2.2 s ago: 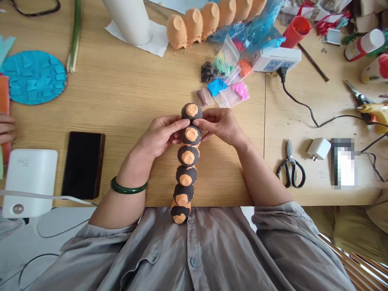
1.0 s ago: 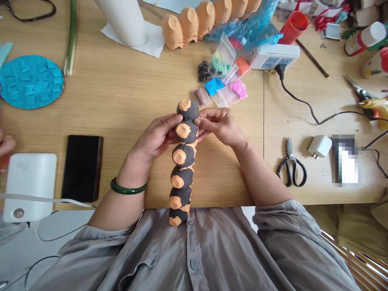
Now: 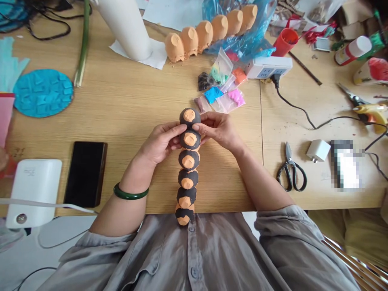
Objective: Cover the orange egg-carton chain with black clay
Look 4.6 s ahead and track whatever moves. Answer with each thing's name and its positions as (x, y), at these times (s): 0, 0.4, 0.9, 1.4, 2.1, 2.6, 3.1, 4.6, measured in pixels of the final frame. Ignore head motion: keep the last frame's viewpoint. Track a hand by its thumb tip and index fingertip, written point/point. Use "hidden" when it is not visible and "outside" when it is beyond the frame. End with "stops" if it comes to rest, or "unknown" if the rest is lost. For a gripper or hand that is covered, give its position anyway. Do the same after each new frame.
orange egg-carton chain covered with black clay: (189, 168) (192, 169) (190, 165) (201, 174) (211, 165) (201, 160) (182, 159) (194, 159)
left hand: (193, 128)/(184, 134) (197, 135)/(186, 139) (188, 123)/(180, 126) (199, 132)/(194, 132) (217, 153)/(215, 141) (205, 137)/(206, 135) (185, 123)/(191, 128) (202, 134)/(200, 135)
right hand: (189, 126)/(193, 125) (189, 128)/(201, 132) (221, 98)/(212, 116) (212, 128)/(210, 130) (222, 119)/(221, 124) (215, 133)/(210, 133) (212, 136)/(208, 133) (209, 140)/(208, 138)

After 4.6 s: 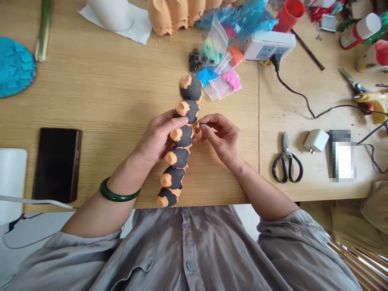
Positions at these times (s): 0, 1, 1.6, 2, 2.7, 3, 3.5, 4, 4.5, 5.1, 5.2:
left hand: (191, 118)/(189, 120) (182, 116)/(183, 104) (197, 131)/(199, 126) (200, 132)/(199, 135) (198, 129)/(201, 126) (197, 126)/(198, 130) (197, 128)/(200, 127) (199, 128)/(199, 130) (195, 126)/(195, 128) (190, 123)/(195, 116) (189, 120)/(194, 115)
right hand: (198, 124)/(199, 124) (201, 119)/(199, 129) (198, 122)/(198, 134) (197, 130)/(197, 142) (204, 119)/(199, 134) (200, 123)/(199, 137) (200, 120)/(199, 136) (198, 120)/(197, 138) (200, 118)/(199, 130) (205, 119)/(200, 120) (207, 119)/(201, 116)

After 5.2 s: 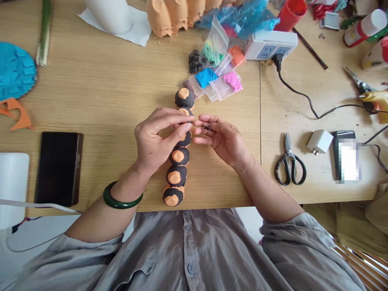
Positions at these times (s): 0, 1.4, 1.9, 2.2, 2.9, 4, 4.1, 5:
orange egg-carton chain covered with black clay: (180, 146) (180, 146) (180, 146) (180, 146) (183, 147) (188, 155) stops
small piece of black clay: (207, 127) (193, 119) (193, 122) (193, 124) (193, 128) (197, 131) stops
left hand: (190, 123)/(194, 118) (188, 121)/(192, 118) (196, 128)/(202, 126) (198, 132)/(205, 124) (188, 123)/(176, 105) (188, 119)/(194, 116) stops
right hand: (207, 121)/(201, 119) (208, 127)/(202, 115) (202, 120)/(204, 132) (200, 124)/(203, 134) (189, 124)/(196, 130) (198, 133)/(197, 132) stops

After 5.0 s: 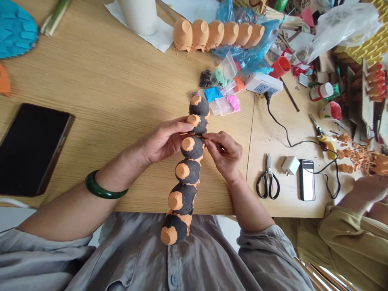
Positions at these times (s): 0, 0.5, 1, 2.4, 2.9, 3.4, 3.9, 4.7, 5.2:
orange egg-carton chain covered with black clay: (190, 158) (190, 160) (188, 162) (184, 161) (187, 162) (183, 162) (186, 161) (185, 162) (189, 162)
left hand: (198, 125)/(202, 126) (199, 128)/(203, 126) (200, 130)/(206, 127) (201, 133)/(206, 121) (200, 134)/(204, 122) (200, 136)/(202, 120) (201, 133)/(203, 122) (202, 136)/(202, 119) (202, 136)/(204, 122)
right hand: (204, 141)/(201, 140) (201, 138)/(208, 136) (201, 145)/(202, 146) (199, 144)/(200, 148) (200, 144)/(206, 153) (197, 143)/(202, 151) (203, 135)/(205, 151) (199, 144)/(201, 149) (197, 144)/(204, 150)

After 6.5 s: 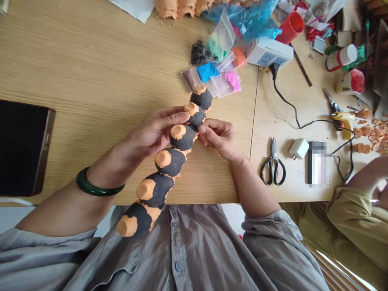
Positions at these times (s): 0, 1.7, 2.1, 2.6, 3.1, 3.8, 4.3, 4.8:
orange egg-carton chain covered with black clay: (178, 150) (172, 133) (172, 133) (165, 133) (167, 136) (169, 130) (166, 124) (168, 125)
small piece of black clay: hidden (214, 121) (218, 115) hidden hidden (200, 120) (195, 127) (192, 132)
left hand: (198, 115)/(199, 121) (175, 102)/(175, 87) (174, 98)/(175, 86) (175, 86)/(169, 90) (179, 95)/(169, 94) (156, 83)/(167, 84) (143, 74)/(158, 82) unknown
right hand: (195, 126)/(202, 138) (212, 102)/(201, 116) (216, 109)/(205, 108) (210, 107)/(205, 115) (207, 109)/(205, 121) (198, 113)/(198, 117) (193, 121)/(195, 128) (190, 126)/(192, 133)

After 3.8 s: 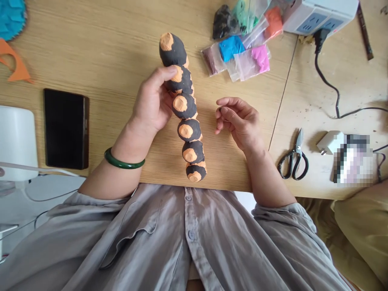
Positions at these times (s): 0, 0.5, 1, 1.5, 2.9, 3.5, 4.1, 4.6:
orange egg-carton chain covered with black clay: (187, 118) (184, 112) (186, 113) (188, 113) (187, 80) stops
small piece of black clay: (219, 109) (214, 116) (210, 122) hidden (219, 108) (218, 111) (218, 113) hidden
left hand: (175, 68)/(186, 68) (163, 58)/(177, 66) unknown
right hand: (218, 102)/(217, 105) (213, 110)/(213, 117) (209, 116)/(209, 123) (203, 124)/(203, 131) (219, 108)/(221, 104) (222, 104)/(216, 110) (218, 109)/(214, 121) (221, 107)/(216, 123)

